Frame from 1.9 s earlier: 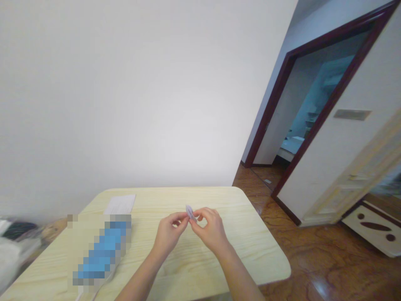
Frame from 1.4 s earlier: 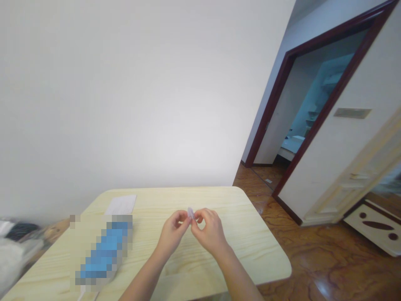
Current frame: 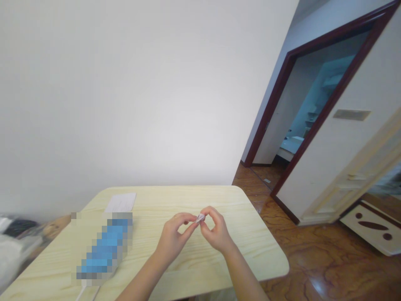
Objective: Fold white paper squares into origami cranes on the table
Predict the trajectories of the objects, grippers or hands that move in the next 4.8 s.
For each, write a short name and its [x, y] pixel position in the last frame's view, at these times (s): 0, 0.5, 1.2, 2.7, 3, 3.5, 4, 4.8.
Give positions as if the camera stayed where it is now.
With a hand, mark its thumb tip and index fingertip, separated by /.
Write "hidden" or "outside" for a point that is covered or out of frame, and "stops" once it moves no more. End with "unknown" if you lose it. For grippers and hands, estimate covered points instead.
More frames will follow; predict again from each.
white paper origami crane: [200, 218] [202, 220] [200, 215] [193, 215] [194, 214] [192, 215] [188, 215] [188, 213]
left hand: [196, 224]/[197, 221] [198, 223]/[201, 224] [197, 221]/[198, 221] [194, 220]/[191, 214] [194, 223]/[192, 227] [193, 223]/[189, 229] [190, 215]/[187, 218] [190, 215]/[186, 218]
right hand: [204, 221]/[201, 219] [205, 223]/[203, 223] [203, 219]/[200, 218] [195, 214]/[195, 216] [196, 213]/[196, 214] [194, 214]/[194, 215] [191, 216]/[190, 215] [188, 222]/[188, 228]

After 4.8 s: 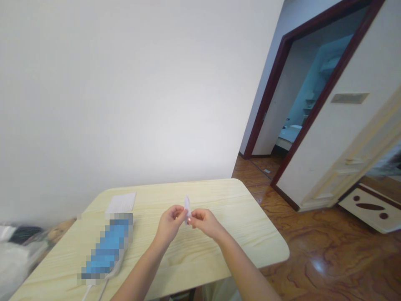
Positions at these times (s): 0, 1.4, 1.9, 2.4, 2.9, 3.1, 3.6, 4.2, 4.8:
white paper origami crane: [187, 209] [188, 215] [187, 217] [186, 215] [188, 209] [187, 218] stops
left hand: [189, 210]/[186, 214] [189, 217]/[192, 213] [189, 219]/[191, 217] [188, 217]/[187, 215] [183, 212]/[183, 211] [181, 209]/[187, 222] [187, 213]/[187, 214] [184, 224]/[189, 223] [185, 221]/[186, 222]
right hand: [187, 218]/[188, 223] [193, 214]/[191, 217] [191, 215]/[189, 219] [187, 216]/[187, 216] [192, 207]/[189, 209] [194, 214]/[188, 215] [191, 217]/[185, 216] [191, 226]/[186, 225] [190, 220]/[189, 221]

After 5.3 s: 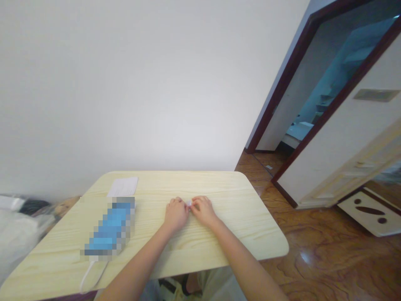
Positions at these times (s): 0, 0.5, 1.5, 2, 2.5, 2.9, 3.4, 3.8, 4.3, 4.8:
white paper origami crane: [189, 204] [189, 206] [190, 201] [188, 201] [187, 202] [181, 195] [185, 196] stops
left hand: [187, 206]/[185, 210] [187, 207]/[186, 203] [188, 205]/[188, 203] [188, 204]/[187, 203] [187, 204]/[186, 201] [182, 198]/[180, 197] [184, 202]/[183, 199] stops
right hand: [192, 207]/[192, 207] [191, 207]/[193, 203] [190, 202]/[192, 198] [187, 201]/[188, 202] [186, 198]/[187, 200] [186, 194]/[187, 196] [186, 198]/[187, 196] stops

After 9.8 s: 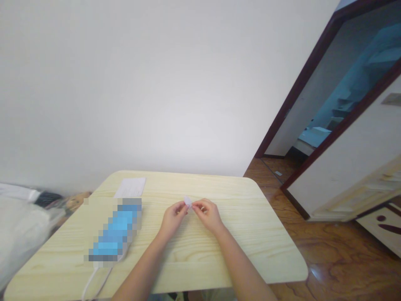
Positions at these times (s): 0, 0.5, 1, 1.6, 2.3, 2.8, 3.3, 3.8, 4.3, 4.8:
white paper origami crane: [189, 202] [193, 208] [191, 209] [190, 209] [191, 210] [189, 213] [189, 216] [190, 217] [189, 219] [186, 217]
left hand: [189, 206]/[191, 204] [195, 214]/[196, 209] [191, 210]/[193, 209] [191, 208]/[191, 208] [191, 211]/[188, 207] [189, 206]/[189, 207] [191, 208]/[192, 210] [193, 210]/[195, 213] [192, 210]/[194, 212] [190, 206]/[192, 208]
right hand: [194, 207]/[192, 205] [196, 207]/[196, 207] [195, 209]/[194, 211] [195, 210]/[194, 207] [194, 211]/[194, 213] [192, 212]/[191, 213] [196, 207]/[193, 204] [196, 209]/[194, 208] [197, 209]/[194, 210] [195, 208]/[191, 207]

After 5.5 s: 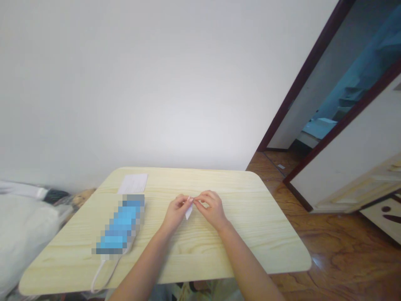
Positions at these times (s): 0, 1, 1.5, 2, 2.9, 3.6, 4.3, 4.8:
white paper origami crane: [189, 210] [191, 209] [196, 197] [196, 199] [196, 197] [193, 195] [234, 180] [235, 179]
left hand: [193, 199]/[194, 203] [193, 201]/[193, 201] [193, 200]/[194, 204] [193, 199]/[192, 207] [193, 199]/[194, 201] [192, 196]/[190, 198] [199, 191]/[198, 191] [197, 191]/[198, 190]
right hand: [196, 202]/[194, 201] [198, 201]/[197, 203] [203, 197]/[203, 199] [201, 194]/[204, 203] [202, 194]/[202, 199] [196, 198]/[197, 196] [240, 178]/[239, 180] [239, 179]/[239, 181]

